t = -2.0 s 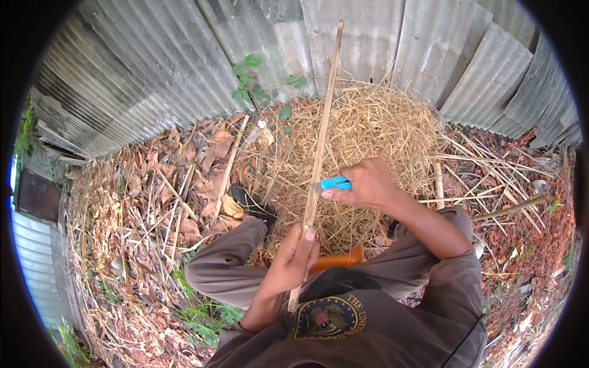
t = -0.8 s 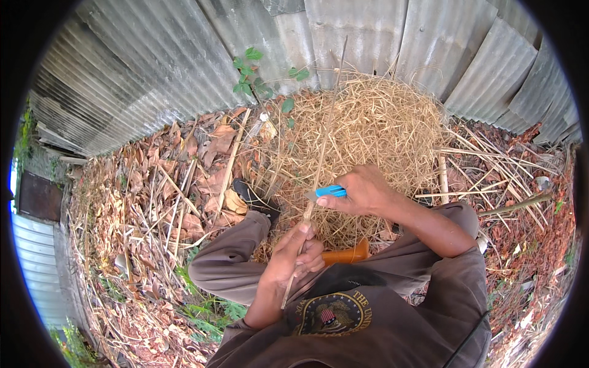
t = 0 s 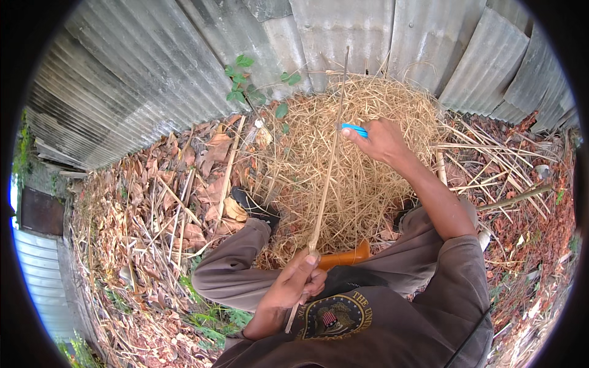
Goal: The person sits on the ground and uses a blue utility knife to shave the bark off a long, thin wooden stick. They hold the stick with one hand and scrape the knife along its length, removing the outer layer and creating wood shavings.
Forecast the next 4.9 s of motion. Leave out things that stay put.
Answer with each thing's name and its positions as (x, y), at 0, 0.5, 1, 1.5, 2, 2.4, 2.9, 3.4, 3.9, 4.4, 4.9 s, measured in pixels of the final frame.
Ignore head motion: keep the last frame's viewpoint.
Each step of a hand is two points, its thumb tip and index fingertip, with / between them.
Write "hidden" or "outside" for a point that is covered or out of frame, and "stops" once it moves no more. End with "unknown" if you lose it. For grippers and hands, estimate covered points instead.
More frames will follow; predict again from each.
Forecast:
long thin wooden stick: (326, 189) (365, 236) (314, 167) (310, 165) (319, 186) (352, 203) (367, 173) (308, 157) (310, 156) (327, 180) (322, 179)
blue utility knife: (356, 131) (347, 153) (335, 181) (332, 151) (356, 117) (378, 106) (406, 94) (337, 155) (332, 181) (353, 124) (345, 151)
left hand: (311, 254)/(316, 268) (290, 316)/(293, 324) (303, 235)/(311, 247) (309, 238)/(316, 242) (301, 278)/(311, 268) (299, 292)/(307, 290) (336, 240)/(343, 246) (303, 208)/(314, 215) (315, 208)/(319, 216) (329, 232)/(332, 234) (324, 239)/(323, 245)
right hand: (343, 135)/(372, 143) (433, 74)/(440, 99) (320, 198)/(354, 185) (322, 158)/(353, 149) (342, 121)/(373, 127) (419, 74)/(425, 103) (392, 80)/(388, 96) (331, 162)/(343, 162) (319, 195)/(349, 185) (340, 132)/(366, 130) (333, 165)/(357, 150)

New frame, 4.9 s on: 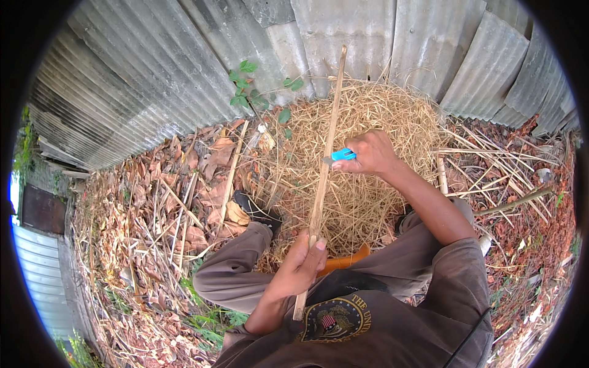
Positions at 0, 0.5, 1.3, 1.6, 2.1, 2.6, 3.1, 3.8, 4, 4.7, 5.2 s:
long thin wooden stick: (322, 182) (339, 190) (343, 208) (349, 207) (340, 189) (322, 194) (361, 211) (317, 212) (324, 214) (313, 224) (313, 221)
blue utility knife: (345, 155) (384, 101) (437, 82) (407, 93) (377, 106) (361, 141) (355, 150) (347, 162) (357, 139) (356, 151) (345, 158)
left hand: (324, 241)/(322, 247) (318, 270)/(322, 267) (293, 308)/(294, 315) (301, 291)/(307, 297) (328, 212)/(330, 228) (310, 223)/(308, 244) (306, 254)/(307, 272) (308, 241)/(311, 261) (314, 246)/(317, 266) (303, 255)/(305, 272) (308, 252)/(310, 265)
right hand: (333, 169)/(357, 154) (372, 100)/(388, 114) (440, 76)/(431, 101) (393, 84)/(392, 102) (362, 97)/(364, 117) (346, 149)/(375, 150) (404, 91)/(414, 117) (334, 173)/(365, 167) (343, 149)/(370, 145) (341, 158)/(370, 164) (333, 172)/(361, 160)

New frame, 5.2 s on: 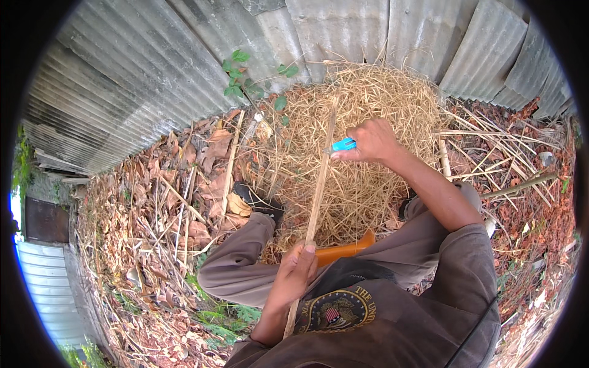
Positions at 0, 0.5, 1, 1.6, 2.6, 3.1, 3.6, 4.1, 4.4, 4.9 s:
long thin wooden stick: (315, 212) (314, 218) (314, 214) (356, 227) (319, 183) (300, 165) (299, 167) (290, 164) (289, 165) (320, 174)
blue utility knife: (345, 144) (387, 99) (343, 158) (409, 82) (366, 85) (322, 175) (322, 147) (318, 181) (319, 181) (343, 111)
left hand: (312, 244)/(314, 257) (307, 260)/(308, 273) (306, 257)/(308, 273) (319, 281)/(317, 299) (302, 257)/(314, 259) (299, 227)/(307, 232) (302, 220)/(307, 210) (295, 223)/(297, 215) (295, 223)/(292, 207) (316, 238)/(309, 221)
right hand: (334, 160)/(361, 146) (369, 93)/(393, 116) (332, 168)/(362, 161) (395, 72)/(412, 97) (349, 76)/(358, 94) (310, 193)/(340, 174) (311, 161)/(339, 146) (305, 199)/(338, 186) (306, 201)/(337, 185) (324, 126)/(358, 130)

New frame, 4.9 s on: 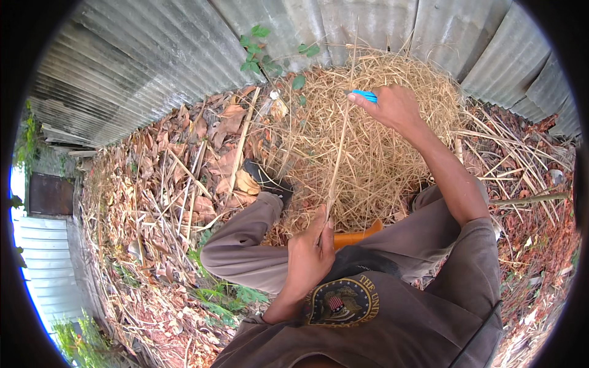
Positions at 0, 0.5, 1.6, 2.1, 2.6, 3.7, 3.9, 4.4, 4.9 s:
long thin wooden stick: (339, 158) (326, 158) (322, 142) (322, 149) (330, 154) (350, 175) (358, 162) (324, 151) (324, 153)
blue utility knife: (366, 96) (352, 117) (339, 160) (340, 139) (355, 118) (406, 77) (402, 77) (342, 156) (349, 133)
left hand: (328, 224)/(322, 205) (312, 234)/(308, 215) (313, 210)/(324, 199) (319, 218)/(328, 205) (318, 241)/(326, 226) (305, 260)/(319, 258) (311, 243)/(327, 242) (313, 206)/(327, 203) (324, 208)/(318, 197)
right hand: (346, 108)/(380, 117) (337, 127)/(370, 125) (325, 178)/(359, 164) (326, 152)/(359, 146) (340, 131)/(368, 121) (399, 58)/(392, 86) (390, 60)/(388, 82) (328, 168)/(363, 158) (331, 156)/(364, 142)

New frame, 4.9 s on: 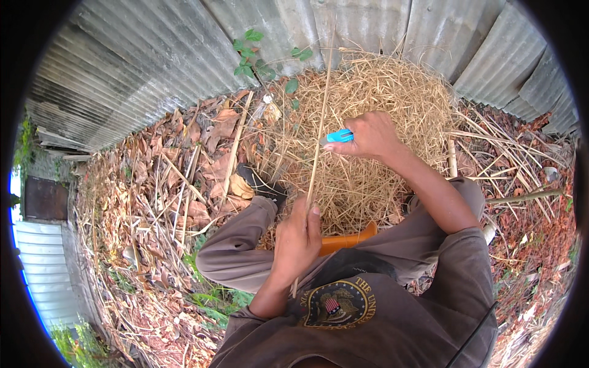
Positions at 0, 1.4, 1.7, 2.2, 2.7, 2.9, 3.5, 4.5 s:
long thin wooden stick: (317, 156) (310, 155) (321, 163) (307, 154) (320, 168) (324, 167) (311, 160) (315, 166)
blue utility knife: (341, 136) (329, 171) (341, 131) (327, 172) (342, 114) (344, 127) (326, 168) (338, 142)
left hand: (318, 210)/(312, 200) (318, 197)/(323, 198) (339, 218)/(329, 215) (329, 210)/(311, 204) (344, 222)/(325, 213) (344, 224)/(325, 217) (342, 215)/(316, 207) (338, 245)/(315, 233)
right hand: (324, 159)/(357, 145) (316, 189)/(349, 175) (327, 147)/(358, 144) (316, 192)/(346, 170) (329, 133)/(359, 132) (330, 134)/(361, 137) (317, 185)/(349, 167) (324, 148)/(358, 148)

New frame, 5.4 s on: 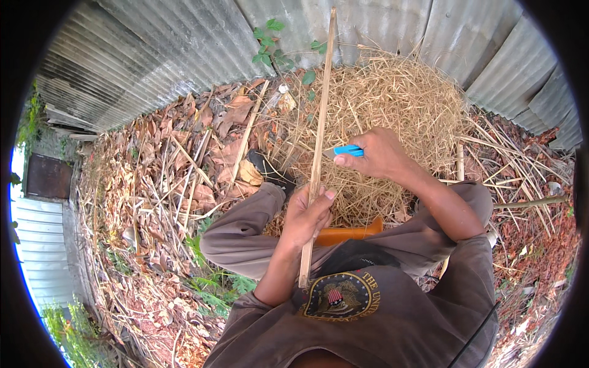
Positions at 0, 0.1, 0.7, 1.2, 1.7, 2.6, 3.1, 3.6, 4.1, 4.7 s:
long thin wooden stick: (318, 149) (327, 140) (331, 146) (351, 161) (365, 183) (328, 141) (336, 151) (343, 160) (362, 178) (335, 123)
blue utility knife: (350, 151) (349, 160) (348, 156) (381, 102) (448, 70) (348, 143) (363, 122) (379, 97) (431, 67) (358, 141)
left hand: (331, 192)/(324, 198) (338, 186)/(330, 191) (343, 196)/(336, 204) (358, 231)/(342, 228) (325, 281)/(309, 276) (353, 201)/(333, 199) (352, 230)/(329, 222) (350, 259)/(328, 246) (333, 290)/(318, 273) (351, 180)/(334, 184)
right hand: (337, 161)/(367, 158) (334, 175)/(364, 165) (336, 162)/(365, 155) (364, 104)/(390, 112) (431, 53)/(442, 80) (338, 153)/(365, 140) (346, 140)/(371, 135) (363, 106)/(389, 109) (421, 57)/(433, 79) (346, 152)/(376, 149)

